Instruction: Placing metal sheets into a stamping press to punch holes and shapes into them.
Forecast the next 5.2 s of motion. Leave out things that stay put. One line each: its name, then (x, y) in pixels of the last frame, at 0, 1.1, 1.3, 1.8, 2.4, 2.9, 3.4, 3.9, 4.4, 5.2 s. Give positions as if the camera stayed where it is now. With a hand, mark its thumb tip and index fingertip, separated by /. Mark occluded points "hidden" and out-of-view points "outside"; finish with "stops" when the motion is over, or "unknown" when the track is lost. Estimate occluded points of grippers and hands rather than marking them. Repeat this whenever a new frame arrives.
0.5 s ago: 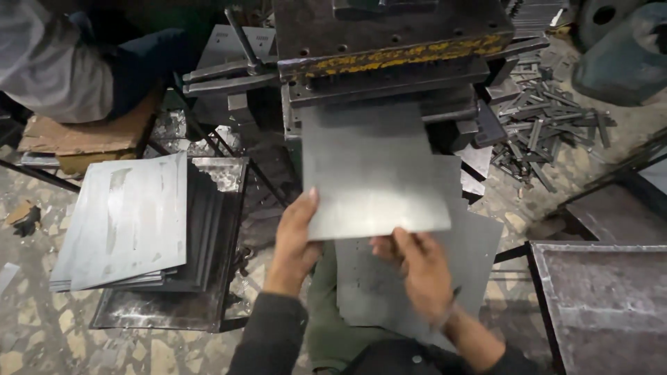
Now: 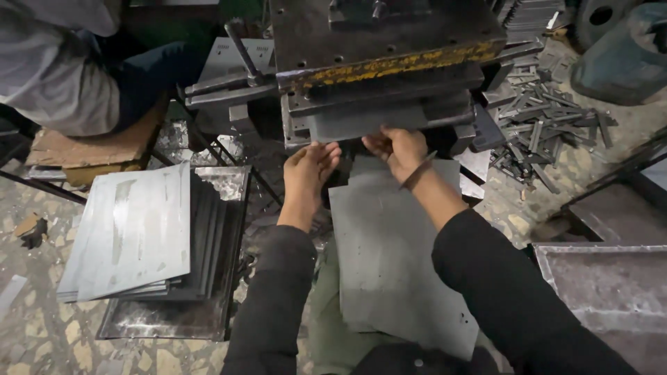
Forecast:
grey metal sheet: (367, 121) (380, 119) (366, 124) (369, 128) (411, 258) stops
grey metal sheet: (138, 229) (138, 223) (139, 247) (146, 246) (296, 225) (381, 132) (383, 119) stops
left hand: (318, 144)/(321, 145) (91, 178)/(92, 186) (166, 231)/(159, 236) (191, 238)/(179, 239) (215, 259)/(219, 244) (322, 148)/(326, 149) (320, 138)/(321, 142) (306, 147)/(316, 151) (213, 251)/(170, 231) (207, 257)/(175, 236)
right hand: (385, 125)/(384, 132) (399, 118)/(397, 127) (390, 116)/(391, 121) (372, 136)/(378, 117) (398, 300)/(383, 292) (396, 154)/(390, 162) (392, 123)/(394, 130) (396, 125)/(396, 130) stops

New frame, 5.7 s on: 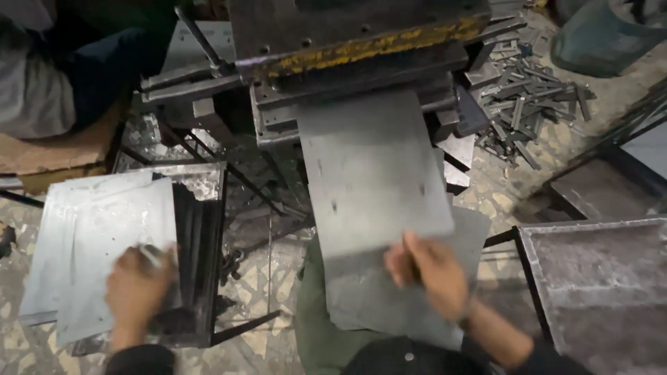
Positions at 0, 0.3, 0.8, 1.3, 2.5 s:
grey metal sheet: (375, 172) (394, 258) stops
grey metal sheet: (118, 259) (126, 257) (99, 226) (345, 188) (366, 104)
left hand: (164, 248)/(131, 247) (193, 251)/(138, 247) (38, 263)/(16, 240) (280, 217)/(277, 199) (303, 137)/(311, 137)
right hand: (407, 234)/(395, 266) (407, 290)/(400, 314) (406, 276)/(397, 297) (373, 267)/(361, 254) (372, 114)/(369, 117)

